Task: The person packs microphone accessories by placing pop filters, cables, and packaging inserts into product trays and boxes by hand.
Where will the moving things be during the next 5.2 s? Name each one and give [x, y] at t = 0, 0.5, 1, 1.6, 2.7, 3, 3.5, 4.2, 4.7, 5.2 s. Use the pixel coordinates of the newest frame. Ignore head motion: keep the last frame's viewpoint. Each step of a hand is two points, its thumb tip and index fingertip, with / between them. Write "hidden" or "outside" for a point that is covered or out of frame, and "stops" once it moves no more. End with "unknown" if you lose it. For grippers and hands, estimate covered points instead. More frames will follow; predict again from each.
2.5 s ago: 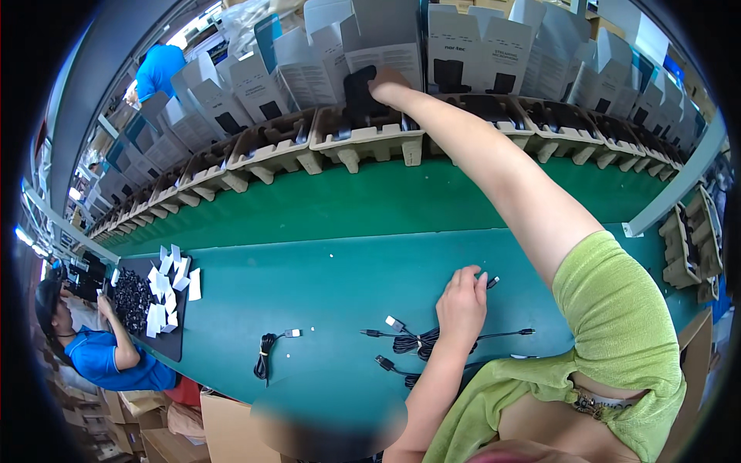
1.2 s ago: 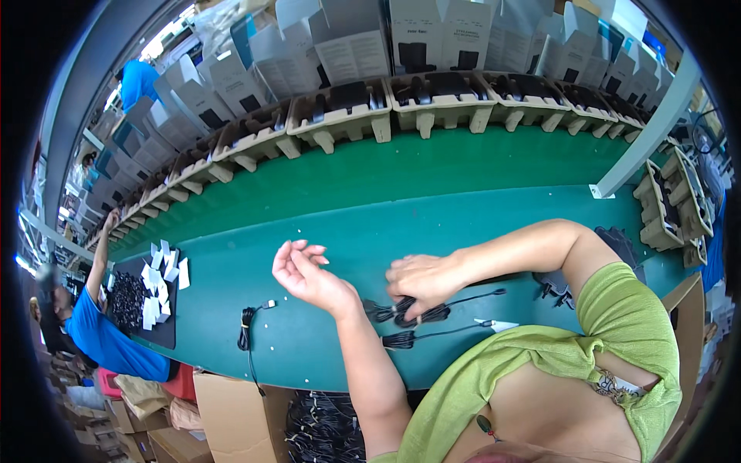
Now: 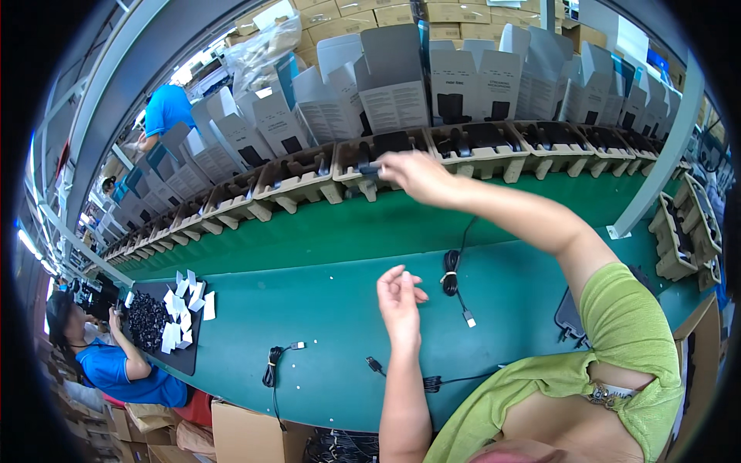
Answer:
white and blue microphone box: hidden hidden hidden hidden [339, 256] [374, 272] [382, 264] stops
pulp tray with microphone kit: [699, 222] [699, 222] [699, 222] [699, 222] [699, 222] [699, 222] [694, 220] [690, 218] [673, 216] [681, 207]
black mesh pop filter: hidden hidden hidden hidden [700, 206] [700, 206] [700, 206] [700, 206] [683, 199] [698, 203]
left hand: [407, 273]/[404, 266] [417, 277]/[414, 270] [422, 280]/[418, 272] [414, 286]/[412, 278] [486, 402]/[406, 352] [477, 345]/[468, 314] [400, 320]/[388, 297] [430, 324]/[409, 321] [436, 317]/[411, 330] [424, 303]/[393, 315]
right hand: [384, 175]/[383, 167] [345, 153]/[347, 153] [339, 165]/[342, 160] [356, 161]/[347, 162] [426, 318]/[428, 312] [457, 333]/[454, 324] [715, 245]/[714, 256] [716, 202]/[716, 193] [678, 178]/[677, 177] [705, 206]/[704, 220]

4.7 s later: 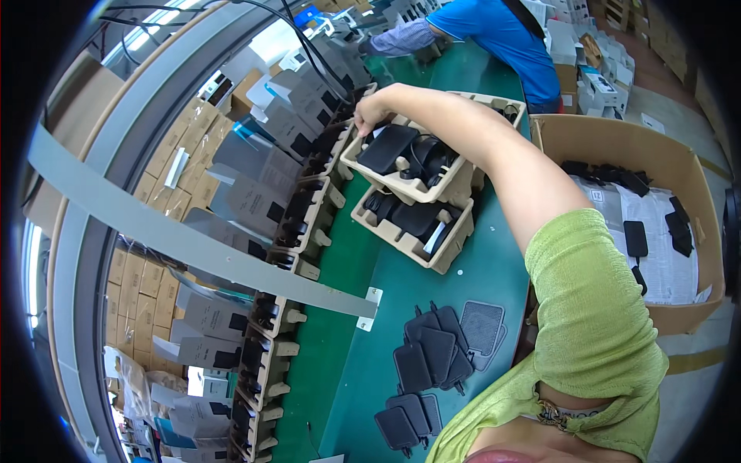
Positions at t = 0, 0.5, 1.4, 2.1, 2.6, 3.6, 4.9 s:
white and blue microphone box: [329, 460] [329, 460] [329, 460] [329, 460] [329, 460] outside outside
pulp tray with microphone kit: [408, 160] [403, 140] [402, 140] [401, 135] [406, 118] [333, 421] [334, 445]
black mesh pop filter: [387, 149] [402, 120] [401, 120] [403, 122] [421, 108] [329, 419] [324, 446]
right hand: [364, 138]/[366, 132] [414, 97]/[436, 96] [426, 101]/[439, 112] [434, 104]/[440, 117] [461, 103]/[456, 110] [346, 395]/[347, 395] [320, 421]/[323, 418]

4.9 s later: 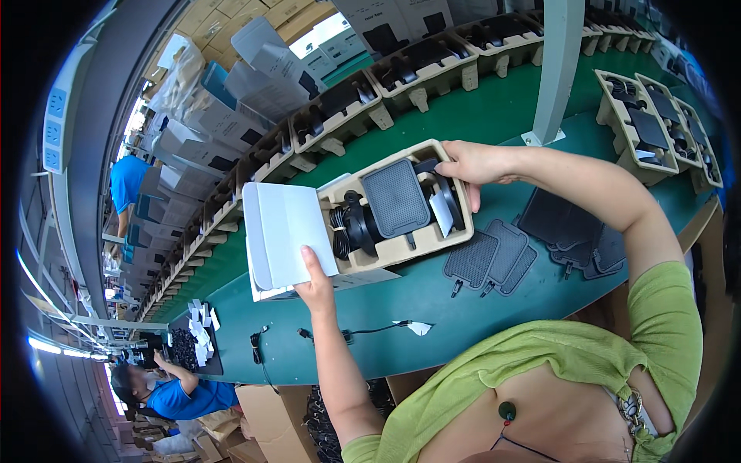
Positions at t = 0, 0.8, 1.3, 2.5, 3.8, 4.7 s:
white and blue microphone box: [295, 245] [311, 249] [323, 255] [341, 231] [286, 254] [291, 260]
pulp tray with microphone kit: [394, 208] [415, 192] [429, 189] [424, 189] [406, 210] [395, 208]
black mesh pop filter: [396, 199] [402, 183] [418, 177] [406, 184] [405, 200] [393, 199]
left hand: [304, 249]/[305, 240] [258, 262]/[243, 264] [265, 276]/[249, 279] [404, 262]/[366, 205] [300, 266]/[292, 265] [292, 264]/[291, 253]
right hand: [441, 168]/[435, 170] [434, 151]/[427, 158] [444, 149]/[439, 153] [433, 159]/[436, 170] [450, 167]/[453, 167] [441, 170]/[426, 160]

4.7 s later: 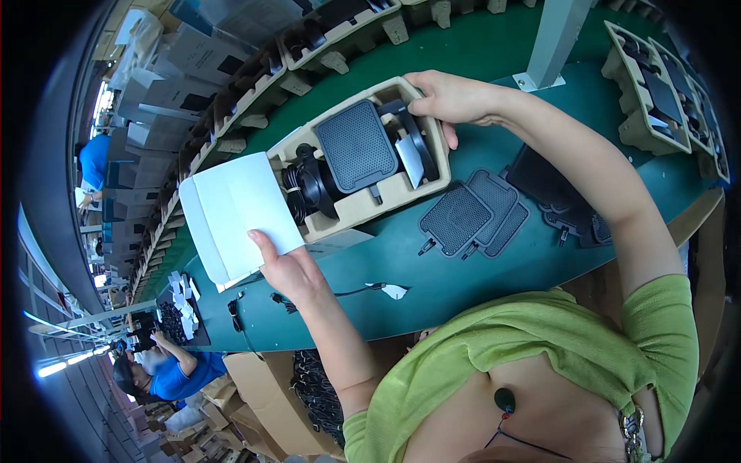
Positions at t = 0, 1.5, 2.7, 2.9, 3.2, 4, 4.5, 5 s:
white and blue microphone box: [249, 226] [256, 225] [291, 237] [284, 234] [266, 249] [253, 239] [260, 234] [276, 239]
pulp tray with microphone kit: [359, 156] [419, 180] [419, 180] [419, 180] [388, 184] [342, 194] [362, 176] [352, 165]
black mesh pop filter: [357, 146] [397, 177] [397, 177] [397, 177] [369, 174] [347, 176] [348, 168] [343, 191]
left hand: [249, 232]/[250, 216] [208, 253]/[197, 244] [221, 244]/[223, 248] [288, 265]/[245, 224] [329, 236]/[306, 191] [230, 276]/[230, 243] [198, 270]/[181, 258] [219, 274]/[232, 269]
right hand: [414, 109]/[396, 99] [289, 157]/[288, 153] [374, 66]/[371, 66] [470, 104]/[459, 93] [418, 159]/[416, 120] [404, 154]/[398, 115] [393, 146]/[393, 112] [372, 122]/[366, 104]

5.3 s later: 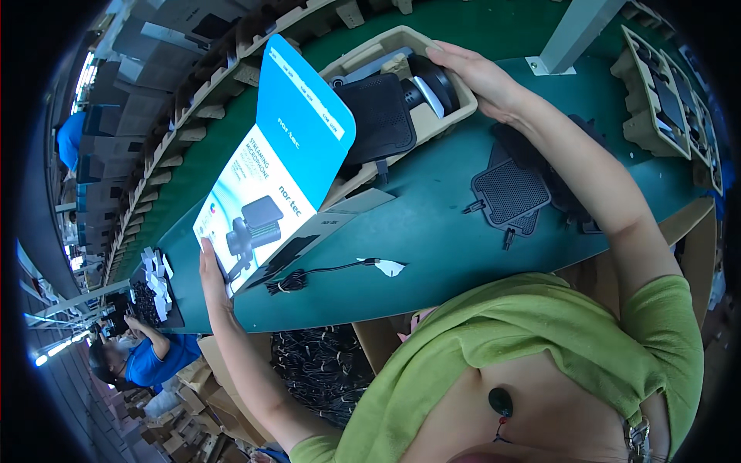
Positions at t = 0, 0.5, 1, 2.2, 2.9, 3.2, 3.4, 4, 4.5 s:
white and blue microphone box: [266, 197] [280, 199] [263, 192] [244, 190] [232, 233] [225, 232] [236, 214] [245, 201] [231, 214]
pulp tray with microphone kit: [394, 104] [411, 97] [396, 115] [364, 129] [314, 175] [308, 178] [309, 190] stops
black mesh pop filter: [375, 118] [408, 118] [381, 139] [347, 158] [310, 207] [305, 211] [294, 194] [324, 129] [296, 147]
left hand: [203, 238]/[218, 234] [203, 235]/[221, 233] [353, 166]/[282, 128] [186, 217]/[168, 192] [197, 223]/[197, 225] [193, 229]/[187, 229] [197, 215]/[194, 219] [283, 230]/[210, 179] [234, 220]/[229, 204]
right hand: [429, 49]/[415, 44] [437, 44]/[419, 43] [428, 108]/[413, 79] [429, 65]/[423, 85] [359, 207]/[345, 157] [367, 188]/[357, 152] [355, 215]/[330, 192] [352, 181]/[348, 173] [329, 175]/[301, 163]

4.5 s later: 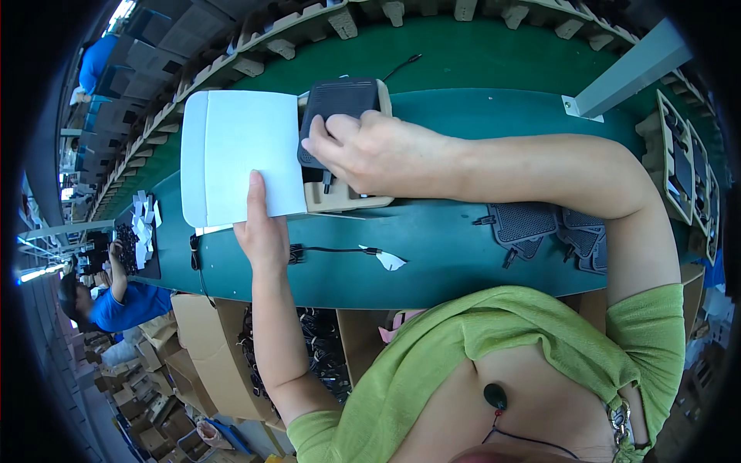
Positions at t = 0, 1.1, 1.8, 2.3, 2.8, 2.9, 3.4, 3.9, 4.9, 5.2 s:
white and blue microphone box: [249, 168] [247, 153] [245, 155] [248, 155] [255, 155] [255, 154] [279, 152] [278, 149] [263, 187] [258, 188]
pulp tray with microphone kit: [347, 162] [347, 162] [347, 162] [347, 162] [347, 162] [347, 162] [347, 162] [384, 120] [328, 159] [320, 157]
black mesh pop filter: [339, 116] [329, 125] [321, 126] [318, 131] [320, 128] [320, 141] hidden hidden hidden hidden
left hand: [253, 174]/[249, 158] [254, 167]/[250, 152] [253, 165]/[251, 146] [257, 168]/[256, 147] [264, 169]/[266, 148] [265, 169]/[267, 149] [203, 182]/[194, 165] [196, 165]/[210, 174] [200, 137]/[219, 146] [199, 136]/[218, 146]
right hand: [362, 152]/[338, 134] [355, 151]/[343, 127] [341, 184]/[315, 164] [335, 188]/[328, 163] [318, 189]/[316, 175] [343, 168]/[323, 155] [453, 133]/[456, 121] [400, 158]/[382, 129] [331, 205]/[340, 156] [303, 211]/[308, 192]

